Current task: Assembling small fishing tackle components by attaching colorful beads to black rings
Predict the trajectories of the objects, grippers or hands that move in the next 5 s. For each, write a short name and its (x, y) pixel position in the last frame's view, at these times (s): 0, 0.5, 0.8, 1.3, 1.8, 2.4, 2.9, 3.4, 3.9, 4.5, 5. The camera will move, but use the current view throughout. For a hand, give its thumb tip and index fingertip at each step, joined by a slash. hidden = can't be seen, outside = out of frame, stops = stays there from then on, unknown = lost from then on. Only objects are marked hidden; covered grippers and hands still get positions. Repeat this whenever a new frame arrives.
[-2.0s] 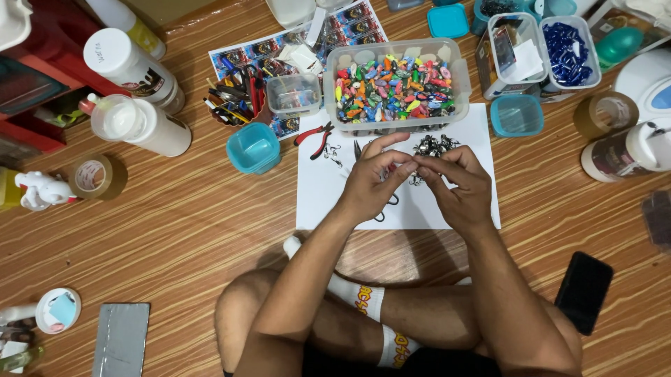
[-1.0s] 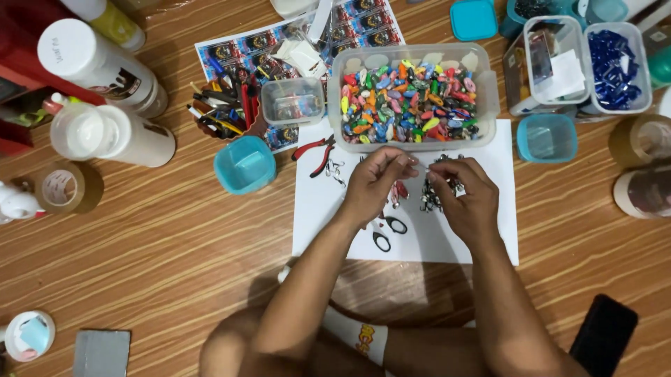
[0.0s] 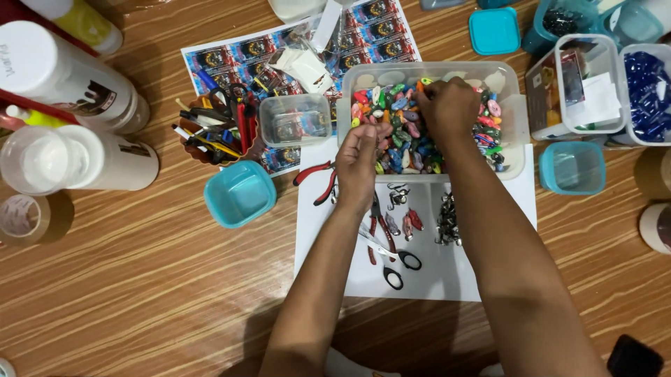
orange lure body: hidden (419, 87) (446, 113) (454, 204) (438, 246) (403, 219) (410, 222) (423, 233) (399, 221) (403, 229) (405, 235)
black-handled scissors: (388, 258) (388, 258) (388, 258) (388, 258) (388, 258) (388, 258) (392, 251) (396, 251) (441, 280) (417, 280) (416, 278)
left hand: (369, 131)/(379, 126) (378, 134)/(386, 129) (390, 145)/(396, 140) (434, 222)/(434, 213) (437, 256)/(437, 242) (397, 223)/(402, 209) (412, 231)/(413, 217) (416, 233)/(417, 220) (386, 219)/(404, 198) (391, 226)/(407, 203) (393, 233)/(411, 210)
right hand: (417, 94)/(428, 92) (421, 95)/(426, 90) (457, 118)/(456, 109) (468, 211)/(461, 196) (455, 250)/(451, 236) (391, 267)/(401, 248) (397, 260)/(403, 246) (401, 263)/(407, 248) (432, 308)/(432, 317) (418, 308)/(420, 323) (415, 304)/(422, 323)

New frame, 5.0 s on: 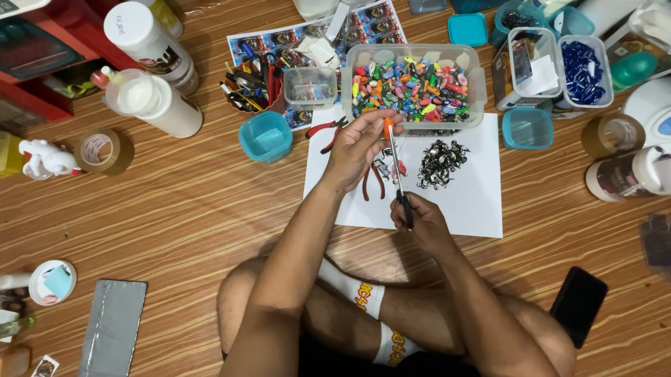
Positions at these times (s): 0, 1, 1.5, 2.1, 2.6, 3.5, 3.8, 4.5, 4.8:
orange lure body: (388, 127) (384, 129) (383, 128) (382, 129) (385, 127) (400, 159) stops
black-handled scissors: (398, 180) (399, 180) (400, 179) (401, 181) (414, 179) (423, 171) (422, 172) stops
left hand: (379, 122)/(392, 111) (378, 121)/(387, 111) (378, 121)/(388, 111) (378, 121)/(387, 112) (375, 120)/(388, 109) (399, 148)/(401, 132) (397, 149)/(398, 134) stops
right hand: (399, 207)/(404, 220) (401, 204)/(407, 218) (402, 205)/(408, 219) (403, 204)/(410, 219) (411, 204)/(418, 212) (425, 195)/(448, 193) (428, 196)/(451, 194) (423, 200)/(444, 201) (423, 202)/(444, 206)

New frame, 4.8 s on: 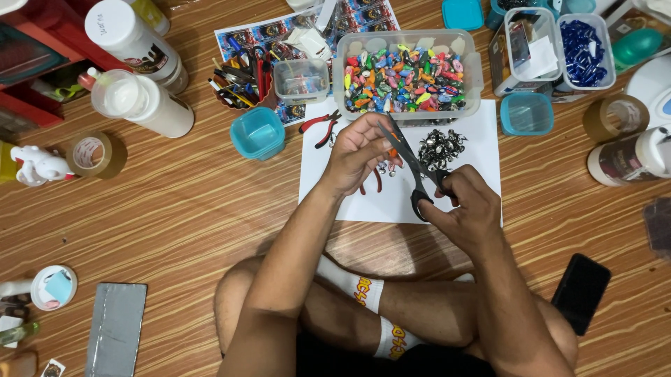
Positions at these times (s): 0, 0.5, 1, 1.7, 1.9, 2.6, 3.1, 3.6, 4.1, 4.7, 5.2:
orange lure body: (393, 154) (397, 151) (400, 128) (395, 129) (384, 119) (365, 148) (370, 146) (386, 138) (392, 136) (403, 143) (412, 141)
black-handled scissors: (414, 167) (417, 164) (434, 156) (401, 178) (372, 195) (373, 187) stops
metal fishing hook with spinner blade: hidden hidden hidden hidden hidden hidden hidden hidden hidden (418, 152) (427, 162)
left hand: (389, 140)/(390, 128) (392, 139)/(393, 126) (402, 137)/(399, 113) (401, 134)/(402, 118) (383, 131)/(387, 120) (371, 158)/(372, 150) (371, 157)/(373, 154) (394, 150)/(399, 143) (398, 156)/(404, 148) (409, 161)/(413, 152) (418, 160)/(422, 155)
right hand: (418, 193)/(440, 196) (420, 192)/(442, 197) (436, 186)/(451, 187) (403, 196)/(413, 191) (375, 207)/(386, 200) (383, 194)/(386, 182) (384, 192)/(385, 182) (404, 163)/(399, 146) (421, 170)/(416, 166) (441, 165)/(442, 158) (474, 165)/(484, 159)

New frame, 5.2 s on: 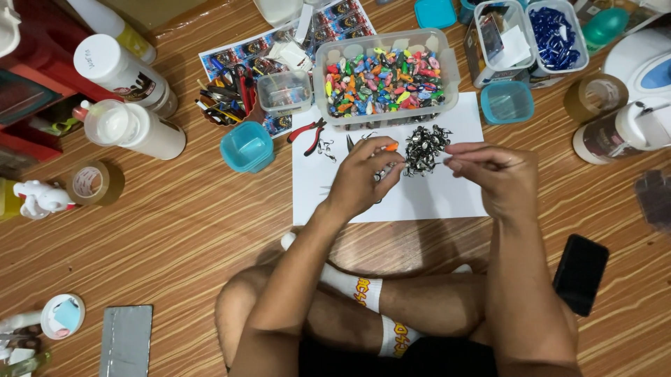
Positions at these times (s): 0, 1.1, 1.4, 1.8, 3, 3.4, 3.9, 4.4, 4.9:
orange lure body: (391, 148) (380, 149) (380, 153) (395, 164) (398, 164) (396, 167) (393, 176) (395, 176) (387, 163)
metal fishing hook with spinner blade: (408, 167) (397, 181) (396, 182) (400, 182) (400, 181) (401, 182) (401, 191) (400, 190) (390, 180)
left hand: (399, 166)/(402, 160) (364, 146)/(378, 125) (363, 147)/(381, 130) (378, 156)/(398, 143) (383, 156)/(401, 147) (383, 158)/(398, 150) (380, 167)/(389, 162) (388, 170)/(394, 167) (389, 170)/(387, 150)
right hand: (454, 165)/(463, 159) (405, 183)/(403, 173) (404, 186)/(403, 176) (405, 185)/(406, 176) (405, 183)/(405, 175) (404, 183)/(403, 177) (401, 187)/(401, 183) (398, 187)/(400, 183) (390, 186)/(396, 179)

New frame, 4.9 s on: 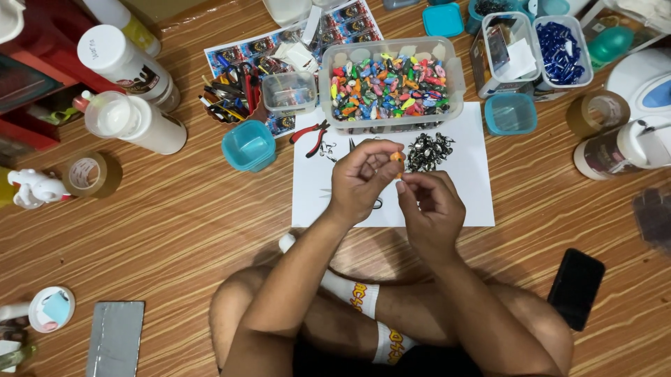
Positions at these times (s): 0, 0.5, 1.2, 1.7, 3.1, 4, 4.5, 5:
orange lure body: (397, 160) (404, 167) (403, 162) (412, 170) (400, 174) (399, 181) (398, 179) (427, 164)
metal fishing hook with spinner blade: (399, 178) hidden hidden hidden (415, 178) (417, 179) (417, 179) (413, 172)
left hand: (399, 168)/(399, 148) (417, 178)/(403, 155) (415, 165)/(402, 153) (416, 169)/(417, 167) (410, 179)/(410, 174) (411, 180)/(409, 179) (406, 182)/(404, 177) (406, 169)/(405, 140)
right hand: (399, 184)/(405, 177) (398, 187)/(403, 184) (406, 174)/(405, 173) (427, 165)/(429, 161) (426, 177)/(424, 170) (429, 179)/(434, 181) (432, 179)/(438, 181) (434, 171)/(431, 157)

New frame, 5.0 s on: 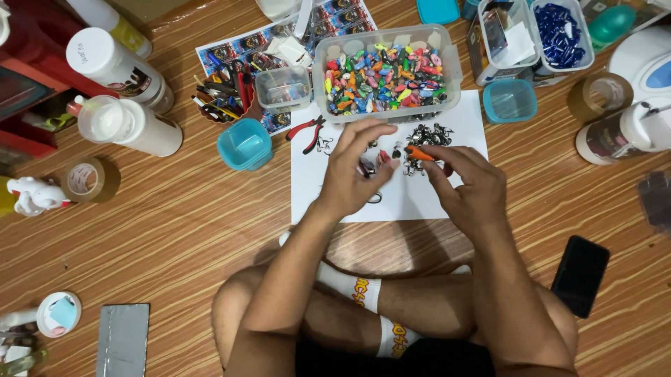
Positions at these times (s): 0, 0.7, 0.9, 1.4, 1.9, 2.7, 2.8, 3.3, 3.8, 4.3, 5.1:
orange lure body: (419, 154) (416, 159) (419, 159) (419, 158) (418, 153) (412, 176) (420, 179) (419, 180) (422, 179) hidden hidden
metal fishing hook with spinner blade: (406, 163) (408, 168) (409, 167) (410, 167) (413, 165) (415, 189) (426, 190) (424, 189) hidden hidden hidden
left hand: (398, 160)/(396, 131) (401, 157)/(400, 147) (400, 159)/(403, 153) (401, 161)/(407, 152) (397, 155)/(401, 152) (408, 167)/(418, 160) (413, 171)/(421, 158) (413, 171)/(419, 166) (421, 175)/(426, 168) (425, 165)/(425, 165) (415, 170)/(398, 169)
right hand: (428, 161)/(423, 147) (421, 162)/(417, 152) (421, 164)/(420, 152) (422, 163)/(420, 151) (447, 155)/(450, 153) (428, 162)/(427, 160) (428, 164)/(429, 165) (436, 170)/(435, 169) (433, 166)/(434, 166) (438, 161)/(438, 163) (421, 165)/(417, 154)

